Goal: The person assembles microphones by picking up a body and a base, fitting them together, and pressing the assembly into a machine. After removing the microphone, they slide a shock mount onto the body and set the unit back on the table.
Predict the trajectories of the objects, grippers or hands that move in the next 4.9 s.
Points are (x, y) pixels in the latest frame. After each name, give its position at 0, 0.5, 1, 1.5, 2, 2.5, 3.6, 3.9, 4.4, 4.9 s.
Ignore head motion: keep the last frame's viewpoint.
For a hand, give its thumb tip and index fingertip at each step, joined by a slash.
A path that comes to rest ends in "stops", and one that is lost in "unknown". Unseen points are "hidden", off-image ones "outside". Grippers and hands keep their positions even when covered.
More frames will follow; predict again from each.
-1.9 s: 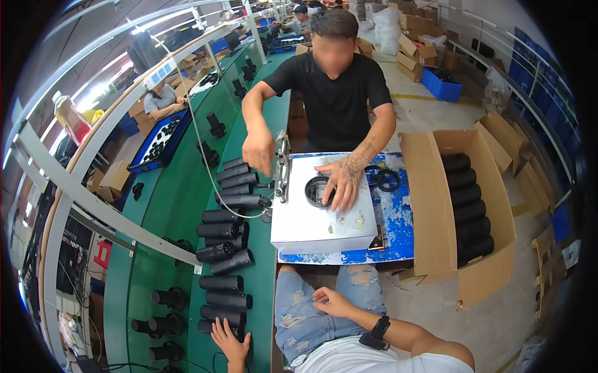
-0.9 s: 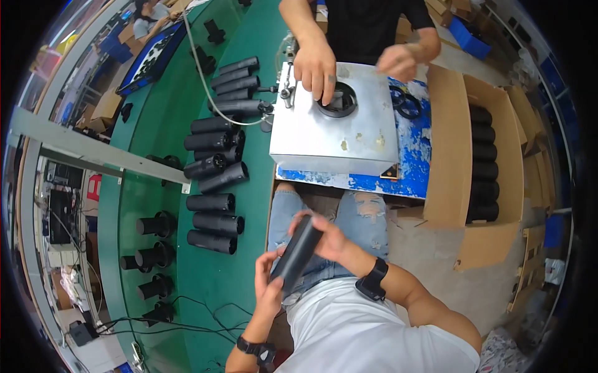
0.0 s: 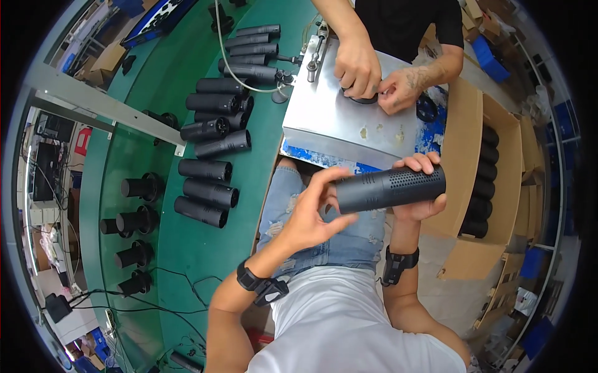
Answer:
black cylindrical microphone body: (390, 188) (394, 179) (382, 72) (379, 72) (373, 74) (283, 141) (99, 183) (116, 188) stops
black cylindrical microphone body: (201, 212) (201, 212) (201, 212) (201, 212) (201, 212) (201, 212) (201, 212) (201, 212) (202, 203) (283, 215)
black shock mount ring: (363, 91) (363, 91) (363, 91) (363, 91) (363, 91) (275, 178) (113, 181) hidden hidden hidden
left hand: (352, 216)/(349, 176) (352, 190)/(355, 172) (334, 201)/(340, 199) (302, 80)/(304, 76) (295, 55)/(279, 62) (287, 184)/(268, 136) (108, 170)/(94, 179) (108, 180)/(97, 189) (211, 201)/(183, 206) (260, 228)/(270, 208)
right hand: (442, 204)/(437, 163) (440, 180)/(434, 144) (374, 54)/(381, 45) (366, 57)/(380, 52) (356, 61)/(374, 57) (258, 161)/(265, 107) (301, 207)/(299, 200) (307, 205)/(306, 197) (304, 210)/(302, 203) (290, 194)/(272, 180)

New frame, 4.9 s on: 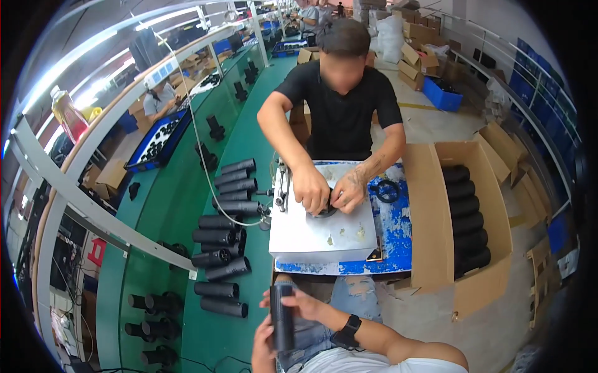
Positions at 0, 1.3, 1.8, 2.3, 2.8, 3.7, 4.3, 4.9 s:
black cylindrical microphone body: (282, 317) (342, 208) (352, 217) (346, 208) (349, 210) (345, 218) (343, 223) (224, 319)
left hand: (267, 329)/(273, 314) (323, 299)/(325, 295) (327, 300)/(329, 296) (327, 298)/(330, 295) (327, 297)/(329, 294) (326, 297)/(329, 295) (325, 297)/(327, 294) (259, 345)/(259, 337)
right hand: (283, 301)/(268, 294) (352, 209)/(350, 183) (357, 215)/(357, 192) (353, 204)/(351, 182) (357, 205)/(355, 182) unknown

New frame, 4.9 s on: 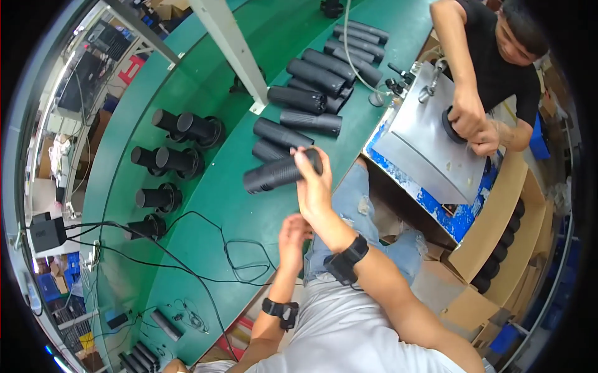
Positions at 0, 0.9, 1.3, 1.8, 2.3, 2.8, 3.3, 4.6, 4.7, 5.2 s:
black cylindrical microphone body: (282, 172) (274, 191) stops
black wrist camera with strap: (343, 264) (373, 242) (374, 225) (356, 206) (422, 247) (312, 167) (294, 212) (345, 218) (346, 219) (357, 236)
left hand: (301, 223)/(303, 213) (384, 240)/(377, 233) (381, 217)/(377, 216) (353, 209)/(348, 193) (418, 254)/(420, 241) (298, 166)/(307, 141) (292, 213)/(291, 198) (344, 219)/(347, 208) (345, 219)/(348, 208) (359, 235)/(361, 224)
right hand: (304, 160)/(310, 151) (364, 157)/(372, 151) (378, 207)/(377, 201) (372, 248)/(380, 224) (386, 342)/(383, 350) (420, 281)/(410, 268) (341, 214)/(336, 201) (437, 205)/(458, 193) (435, 203)/(456, 192) (433, 208)/(448, 197)

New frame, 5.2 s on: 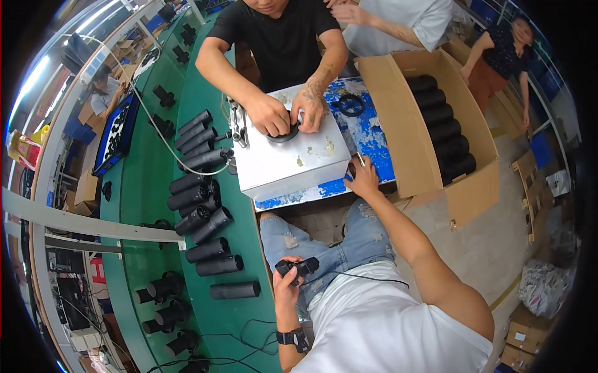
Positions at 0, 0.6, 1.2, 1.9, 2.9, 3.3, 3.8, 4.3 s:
black and gold cigarette pack with red lighter: (353, 172) (396, 244) (400, 267) (387, 283) (392, 291) (392, 299) (389, 299) (392, 279)
black wrist camera with strap: (296, 269) (343, 273) (357, 273) (361, 267) hidden hidden hidden (351, 294)
left hand: (294, 269)/(292, 260) (348, 264)/(343, 264) (373, 265)/(370, 255) (374, 259)/(372, 254) (376, 275)/(378, 269) (368, 285)/(371, 280) (368, 286)/(370, 279) (371, 280)/(377, 271)
right hand: (350, 181)/(350, 161) (401, 258)/(388, 235) (398, 278)/(395, 258) (385, 289)/(378, 278) (405, 290)/(400, 276) (400, 297)/(391, 285) (397, 297)/(390, 283) (408, 274)/(395, 265)

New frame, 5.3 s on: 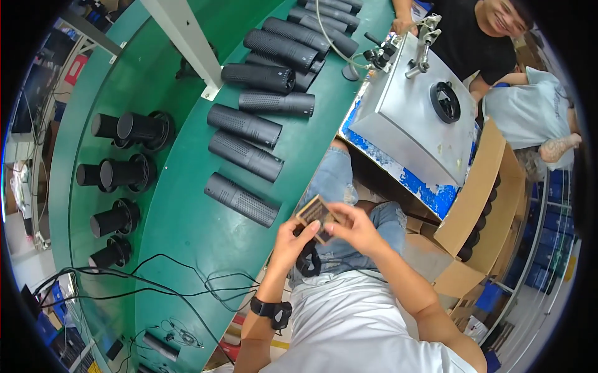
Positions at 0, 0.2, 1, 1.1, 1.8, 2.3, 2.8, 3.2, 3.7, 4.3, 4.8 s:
black cylindrical microphone body: (241, 200) (241, 200) (241, 200) (241, 200) (294, 210) (418, 209) (508, 159) (474, 96) (459, 98) (457, 101) (474, 121)
black shock mount ring: (446, 102) (446, 102) (446, 102) (446, 102) (446, 102) (446, 102) (446, 102) (446, 102) (446, 102) (446, 102) (445, 135)
black and gold cigarette pack with red lighter: (318, 218) (326, 149) (334, 107) stops
black wrist camera with strap: (307, 256) (309, 249) (257, 244) (256, 242) (261, 233) stops
left hand: (317, 228)/(316, 217) (310, 214)/(306, 198) (240, 216)/(235, 213) (241, 214)/(234, 209) (241, 220)/(237, 215) (381, 224)/(374, 174) (445, 182)/(441, 163) (405, 170)/(404, 164) (409, 141)/(410, 137) (376, 43)/(357, 40) (433, 143)/(435, 70)
right hand: (325, 226)/(321, 205) (330, 158)/(335, 146) (343, 127)/(342, 133) (322, 148)/(329, 142) (322, 221)/(298, 193) (428, 226)/(437, 168) (516, 174)/(524, 148) (466, 97)/(472, 80) (448, 90)/(454, 88) (450, 96)/(452, 93) (502, 136)/(480, 82)

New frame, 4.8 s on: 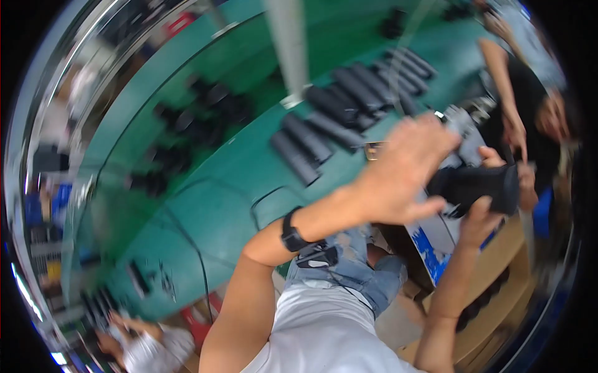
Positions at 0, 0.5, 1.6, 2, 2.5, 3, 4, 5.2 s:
black cylindrical microphone body: (477, 187) (223, 32) (257, 55) stops
black cylindrical microphone body: (294, 159) (294, 159) (305, 161) (386, 211) (455, 223) (496, 179) (485, 180) (193, 42)
black shock mount ring: (447, 190) (229, 61) (260, 66) (260, 66) (260, 66) hidden hidden hidden
black shock mount ring: hidden (475, 181) (475, 181) (475, 181) (475, 181) (475, 181) (475, 181) (192, 60)
left hand: (436, 194)/(449, 136) (233, 38)/(205, 33) (301, 165)/(290, 151) (367, 186)/(397, 213) (419, 192)/(420, 232) (438, 194)/(442, 187) (436, 109)/(423, 107) (206, 36)/(185, 37)
right hand: (491, 200)/(493, 157) (371, 210)/(380, 181) (312, 201)/(332, 176) (427, 201)/(403, 175) (485, 253)/(487, 204) (502, 176)/(516, 171) (477, 170)/(497, 176) (391, 212)/(393, 197)

